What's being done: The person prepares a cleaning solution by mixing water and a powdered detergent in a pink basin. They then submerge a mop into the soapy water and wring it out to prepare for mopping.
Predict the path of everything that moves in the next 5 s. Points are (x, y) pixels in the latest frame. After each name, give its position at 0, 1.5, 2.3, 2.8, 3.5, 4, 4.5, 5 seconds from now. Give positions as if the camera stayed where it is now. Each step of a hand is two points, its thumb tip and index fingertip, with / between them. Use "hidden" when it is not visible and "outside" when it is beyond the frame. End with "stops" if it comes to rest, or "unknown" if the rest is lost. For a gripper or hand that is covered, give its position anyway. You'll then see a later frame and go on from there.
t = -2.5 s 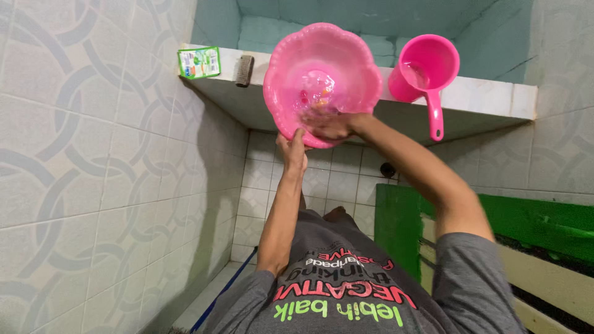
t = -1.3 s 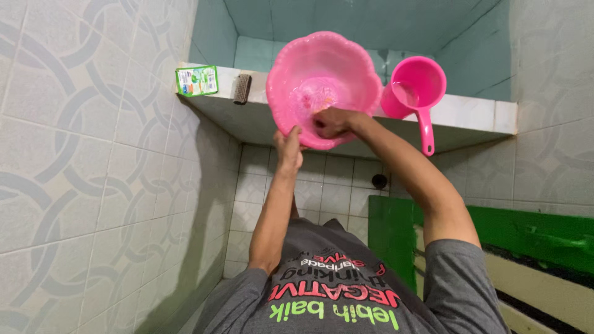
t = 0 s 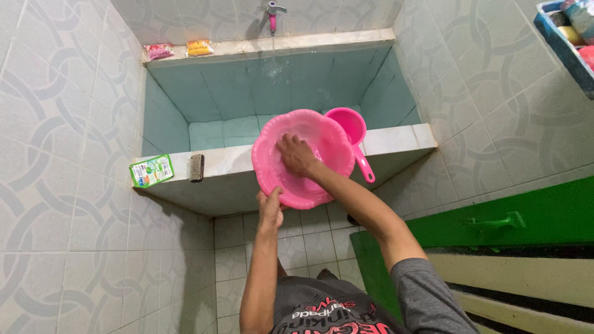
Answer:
pink scalloped basin: (303, 159) (296, 147) (296, 144) (295, 140) (264, 142) (281, 135) (286, 136) (268, 156)
left hand: (280, 188)/(278, 183) (279, 185)/(276, 179) (279, 185)/(276, 178) (279, 184)/(271, 179) (252, 190)/(251, 186) (265, 188)/(267, 179) (266, 187)/(269, 178) (253, 188)/(252, 187)
right hand: (286, 159)/(283, 147) (300, 145)/(299, 137) (275, 178)/(263, 158) (294, 155)/(290, 129) (288, 170)/(284, 152) (246, 172)/(247, 155) (250, 180)/(245, 159) (294, 171)/(286, 154)

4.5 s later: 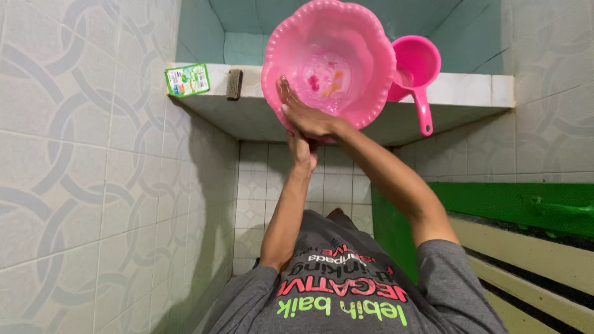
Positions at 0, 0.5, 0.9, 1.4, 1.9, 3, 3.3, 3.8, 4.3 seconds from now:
pink scalloped basin: (328, 67) (304, 85) (295, 88) (295, 92) (303, 104) (319, 96) (300, 99) (299, 87) (300, 90)
left hand: (294, 121)/(297, 113) (281, 118)/(280, 117) (274, 117)/(272, 108) (272, 116)/(270, 109) (271, 124)/(273, 118) (287, 117)/(267, 103) (275, 130)/(275, 121) (285, 129)/(278, 116) (289, 132)/(282, 122)
right hand: (282, 107)/(279, 82) (329, 109)/(324, 88) (304, 135)/(292, 129) (306, 140)/(296, 129) (324, 101)/(308, 85) (363, 89)/(370, 68) (341, 88)/(355, 66) (286, 132)/(274, 115) (293, 135)/(278, 120)

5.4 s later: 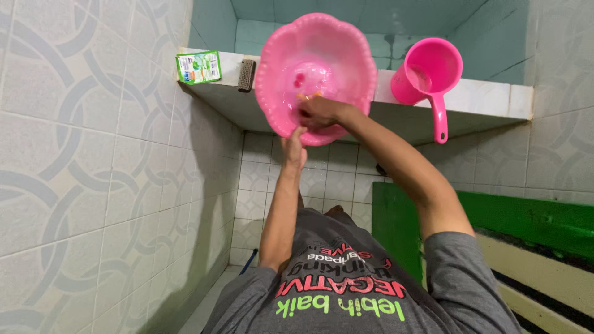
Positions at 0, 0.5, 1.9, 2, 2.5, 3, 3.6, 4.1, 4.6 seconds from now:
pink scalloped basin: (316, 79) (311, 83) (327, 89) (332, 106) (322, 105) (374, 122) (326, 97) (312, 61) (365, 91)
pink water dipper with handle: (429, 73) (429, 73) (429, 73) (429, 73) (429, 73) (429, 73) (429, 67) (431, 68) (441, 63)
left hand: (304, 129)/(300, 118) (301, 129)/(296, 118) (290, 117)/(281, 105) (292, 125)/(282, 115) (282, 128)/(276, 123) (325, 154)/(320, 161) (299, 136)/(292, 133) (289, 104)/(282, 97) (310, 101)/(307, 108)
right hand: (306, 119)/(307, 115) (327, 106)/(328, 105) (376, 74)/(377, 45) (380, 98)/(381, 72) (363, 105)/(369, 85) (396, 111)/(403, 84) (437, 102)/(449, 90) (432, 98)/(431, 101) (429, 94)/(432, 101)

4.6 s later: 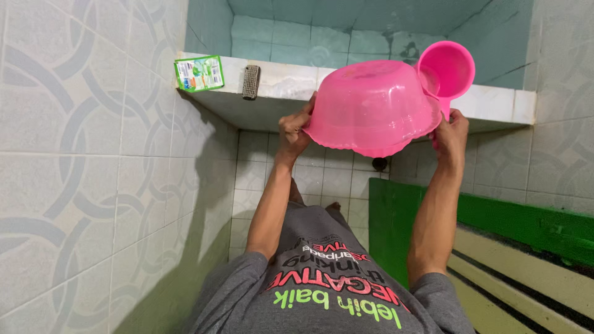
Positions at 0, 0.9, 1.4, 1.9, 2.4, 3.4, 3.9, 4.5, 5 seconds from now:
pink scalloped basin: (373, 108) (332, 62) (322, 48) (308, 51) stops
pink water dipper with handle: (445, 72) (445, 45) (424, 31) (426, 28) (383, 17) (408, 35) (387, 3) (369, 6) (367, 2)
left hand: (315, 114)/(311, 121) (300, 106)/(300, 106) (276, 101)/(267, 105) (249, 96)/(238, 99) (267, 94)/(255, 88) (269, 101)/(250, 83) (265, 100)/(247, 83) (270, 100)/(251, 81) (271, 101)/(254, 84)
right hand: (435, 106)/(437, 113) (443, 74)/(440, 84) (422, 56)/(430, 54) (437, 61)/(437, 74) (385, 67)/(400, 71) (401, 61)/(406, 56) (401, 43)/(410, 45) (380, 53)/(394, 54) (379, 51)/(393, 52)

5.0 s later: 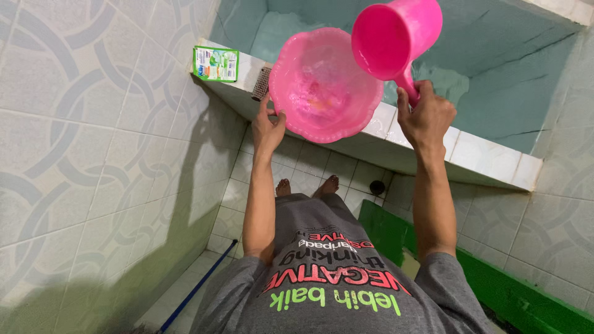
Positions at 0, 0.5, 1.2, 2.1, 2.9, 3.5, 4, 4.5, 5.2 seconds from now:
pink water dipper with handle: (396, 36) (427, 65) (413, 117) (381, 51) (420, 110) (446, 119) stops
green detergent packet: (215, 64) (215, 64) (215, 64) (215, 64) (215, 64) (215, 64) (250, 59) (365, 91) (394, 99)
left hand: (283, 113)/(269, 93) (276, 107)/(259, 89) (274, 100)/(266, 84) (283, 110)/(276, 99) (240, 101)/(240, 106) (245, 82)/(237, 85) (259, 92)/(251, 86) (346, 121)/(346, 108) (367, 123)/(367, 116)
right hand: (398, 89)/(413, 92) (437, 103)/(430, 115) (433, 146)/(428, 159) (385, 113)/(397, 115) (441, 135)/(438, 152) (457, 149)/(474, 151) (405, 114)/(416, 100) (360, 122)/(372, 98) (388, 122)/(388, 117)

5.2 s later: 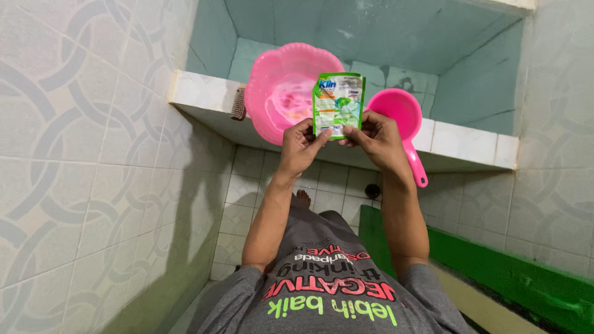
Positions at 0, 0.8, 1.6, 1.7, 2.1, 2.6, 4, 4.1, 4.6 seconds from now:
green detergent packet: (338, 106) (335, 110) (322, 117) (322, 119) (322, 119) (318, 119) (320, 113) stops
left hand: (329, 131)/(329, 124) (325, 126)/(326, 124) (323, 129)/(327, 126) (325, 132)/(328, 127) (326, 129)/(328, 125) (325, 126)/(328, 124) (330, 118)/(333, 112) (330, 115)/(332, 111) (332, 114)/(337, 109)
right hand: (347, 127)/(347, 122) (344, 122)/(350, 112) (339, 121)/(343, 107) (339, 123)/(343, 111) (341, 121)/(347, 113) (341, 116)/(346, 109) (344, 104)/(348, 96) (343, 102)/(347, 92) (338, 100)/(344, 88)

